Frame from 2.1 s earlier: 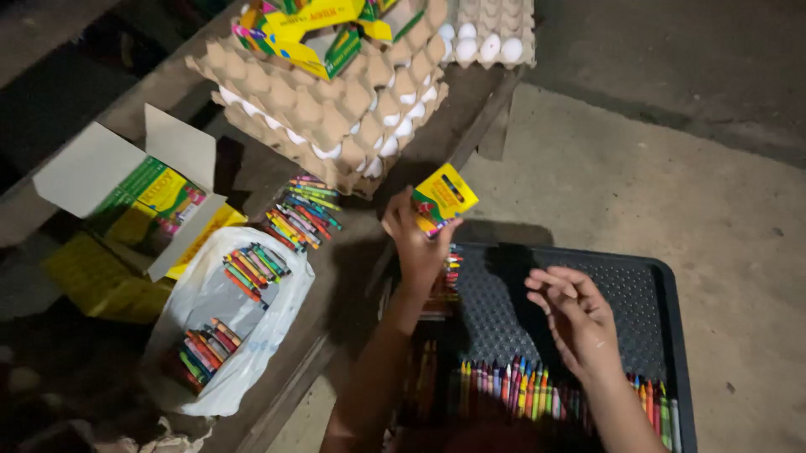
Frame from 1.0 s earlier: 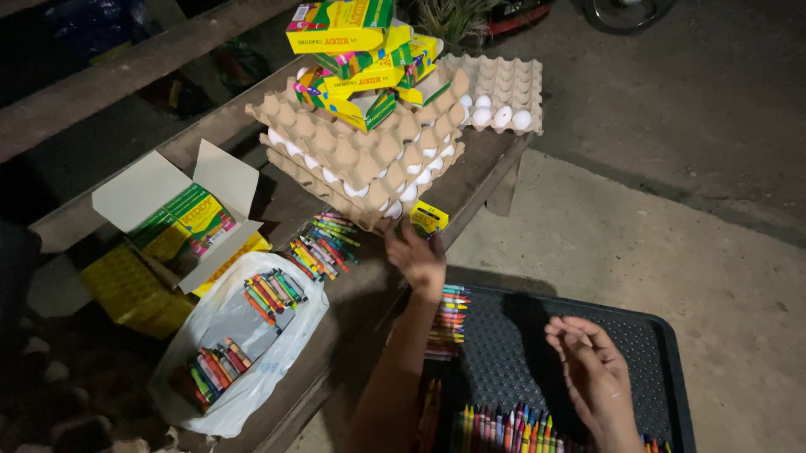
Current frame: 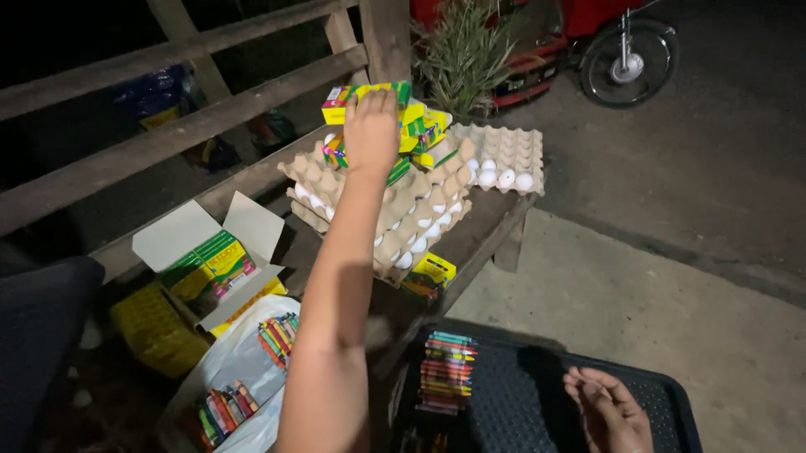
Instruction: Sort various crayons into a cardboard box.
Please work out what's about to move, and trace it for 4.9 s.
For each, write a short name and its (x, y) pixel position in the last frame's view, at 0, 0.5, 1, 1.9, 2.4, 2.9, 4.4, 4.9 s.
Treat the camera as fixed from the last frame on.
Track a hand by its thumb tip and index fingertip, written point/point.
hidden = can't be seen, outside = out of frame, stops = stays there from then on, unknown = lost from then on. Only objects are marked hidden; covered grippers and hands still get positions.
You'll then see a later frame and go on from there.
open yellow and green crayon box: (365, 101) (542, 255) (578, 338) (555, 357) (533, 371) (514, 370) (418, 355) (434, 359)
left hand: (395, 114)/(388, 87) (514, 256)/(523, 241) (545, 329)/(552, 321) (508, 346)/(537, 323) (502, 358)/(521, 327) (533, 390)/(488, 320) (447, 374)/(403, 327) (461, 379)/(418, 328)
right hand: (594, 385)/(585, 372) (587, 349)/(585, 327) (578, 351)/(601, 319) (573, 359)/(599, 334) (556, 367)/(572, 340) (564, 363)/(557, 349) (482, 433)/(465, 419) (482, 422)/(470, 399)

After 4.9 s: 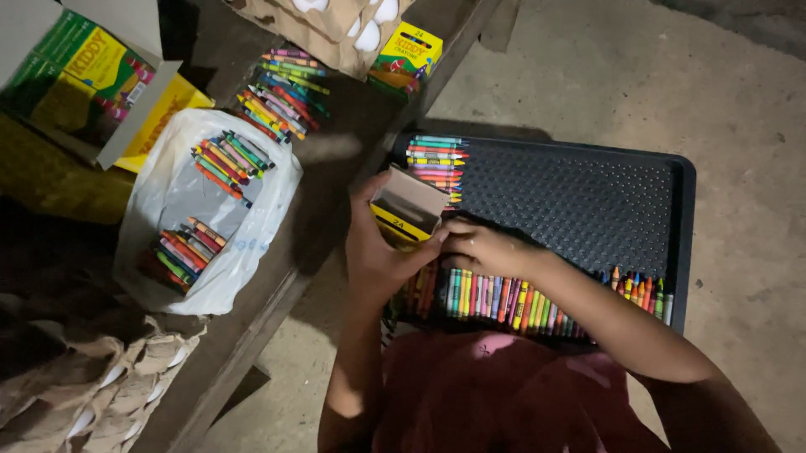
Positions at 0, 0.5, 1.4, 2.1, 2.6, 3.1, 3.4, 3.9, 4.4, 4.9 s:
open yellow and green crayon box: (407, 214) (411, 219) (409, 218) (406, 223) (411, 225) (490, 214) (504, 211) (491, 197) (482, 192) (480, 189)
left hand: (441, 233)/(385, 178) (445, 240)/(391, 186) (441, 242)/(388, 188) (437, 245)/(382, 193) (440, 246)/(389, 195) (515, 249)/(488, 172) (526, 246)/(508, 170) (512, 232)/(490, 154) (505, 224)/(478, 153) (503, 222)/(480, 147)
right hand: (450, 266)/(438, 247) (450, 268)/(440, 251) (475, 278)/(469, 263) (451, 282)/(451, 265) (450, 283)/(454, 270) (451, 279)/(433, 247) (456, 273)/(440, 253) (470, 282)/(441, 280) (468, 290)/(441, 283) (476, 280)/(465, 275)

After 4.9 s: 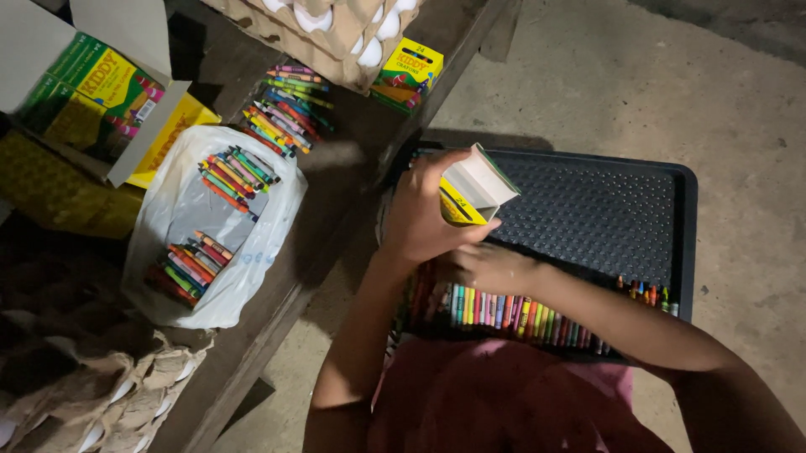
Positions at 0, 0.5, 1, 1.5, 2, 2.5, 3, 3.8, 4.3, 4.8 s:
open yellow and green crayon box: (469, 191) (446, 187) (463, 188) (479, 199) (483, 207) (494, 218) (504, 231) (508, 235) stops
bunch of orange, yellow and pink crayons: hidden (526, 228) (510, 198) (514, 203) (504, 222) (505, 230) (514, 240) (517, 250) (516, 253) hidden
left hand: (493, 223)/(467, 149) (472, 213)/(442, 145) (484, 216)/(463, 149) (496, 224)/(482, 163) (495, 234)/(494, 171) (507, 247)/(514, 191) (516, 262)/(522, 209) (524, 255)/(541, 222) (515, 265)/(543, 224) (519, 267)/(549, 228)
right hand: (473, 281)/(461, 276) (560, 218)/(548, 206) (568, 221)/(551, 182) (579, 231)/(554, 188) (558, 254)/(530, 211) (553, 278)/(520, 237) (562, 290)/(543, 264) (541, 262)/(538, 248) stops

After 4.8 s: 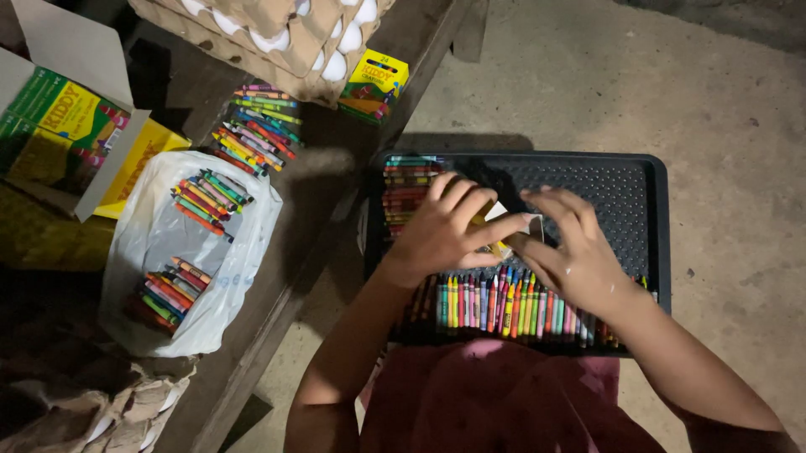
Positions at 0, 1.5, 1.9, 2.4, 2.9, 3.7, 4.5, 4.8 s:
open yellow and green crayon box: (496, 230) (450, 216) (458, 221) (489, 227) (487, 228) (487, 222) (457, 197) (462, 204)
bunch of orange, yellow and pink crayons: hidden (451, 228) (458, 232) (490, 241) (487, 240) (489, 235) (459, 210) (463, 213)
left hand: (505, 260)/(529, 219) (467, 242)/(444, 183) (473, 246)/(455, 190) (495, 260)/(494, 196) (495, 264)/(491, 196) (492, 252)/(489, 190) (474, 220)/(454, 165) (471, 230)/(460, 170)
right hand: (520, 255)/(522, 245) (420, 293)/(406, 289) (420, 302)/(403, 300) (444, 284)/(424, 256) (456, 249)/(431, 239) (461, 261)/(444, 239) (514, 250)/(497, 246) (534, 236)/(518, 217)

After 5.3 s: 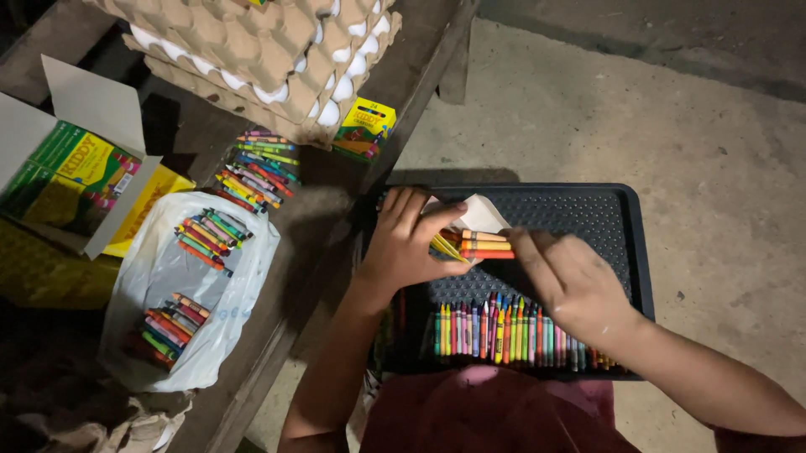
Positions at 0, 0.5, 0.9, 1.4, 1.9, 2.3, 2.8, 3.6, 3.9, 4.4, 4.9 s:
open yellow and green crayon box: (458, 234) (454, 235) (457, 232) (454, 230) (453, 202) (452, 205) (460, 204) (465, 202) (467, 211) (472, 221) (474, 231)
bunch of orange, peach and red crayons: (486, 245) (486, 248) (471, 243) (459, 229) (459, 220) (459, 213) (466, 209) (473, 210) (477, 221) (477, 230) (479, 241)
left hand: (468, 258)/(463, 205) (469, 260)/(462, 212) (474, 263)/(468, 209) (469, 255)/(464, 199) (459, 242)/(463, 165) (460, 240)/(462, 169) (472, 233)/(475, 166) (474, 235)/(481, 163) (479, 240)/(482, 179) (485, 248)/(487, 200) (482, 261)/(489, 217)
right hand: (536, 271)/(517, 230) (543, 276)/(520, 228) (528, 274)/(492, 227) (510, 246)/(466, 216) (496, 240)/(461, 213) (495, 247)/(473, 221) (492, 241)/(479, 218) (491, 235)/(485, 212) (495, 244)/(499, 232) (506, 262)/(500, 242) (502, 263)/(489, 249)

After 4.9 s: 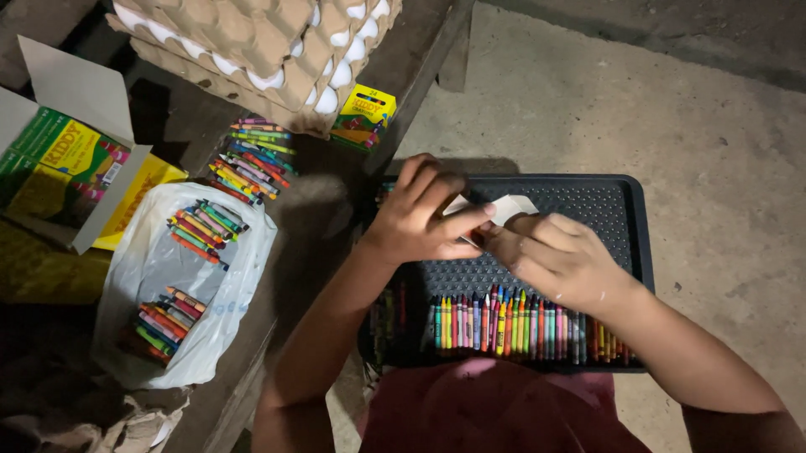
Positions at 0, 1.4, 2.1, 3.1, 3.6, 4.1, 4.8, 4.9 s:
open yellow and green crayon box: (475, 223) (471, 233) (482, 233) (492, 212) (487, 220) (470, 210) (444, 211) (442, 211)
bunch of orange, peach and red crayons: (481, 234) (481, 246) (487, 241) (494, 227) (484, 236) (465, 227) (444, 228) (443, 228)
left hand: (482, 254)/(491, 209) (483, 269)/(489, 223) (491, 259)/(492, 213) (488, 245)/(493, 163) (523, 264)/(498, 189) (495, 228)/(477, 181) (471, 226)/(451, 183) (471, 226)/(449, 183)
right hand: (504, 256)/(491, 242) (508, 267)/(505, 267) (515, 263)/(522, 260) (544, 215)/(546, 190) (523, 223)/(527, 205) (508, 214)/(510, 209) (423, 294)/(418, 285) (424, 293)/(423, 285)

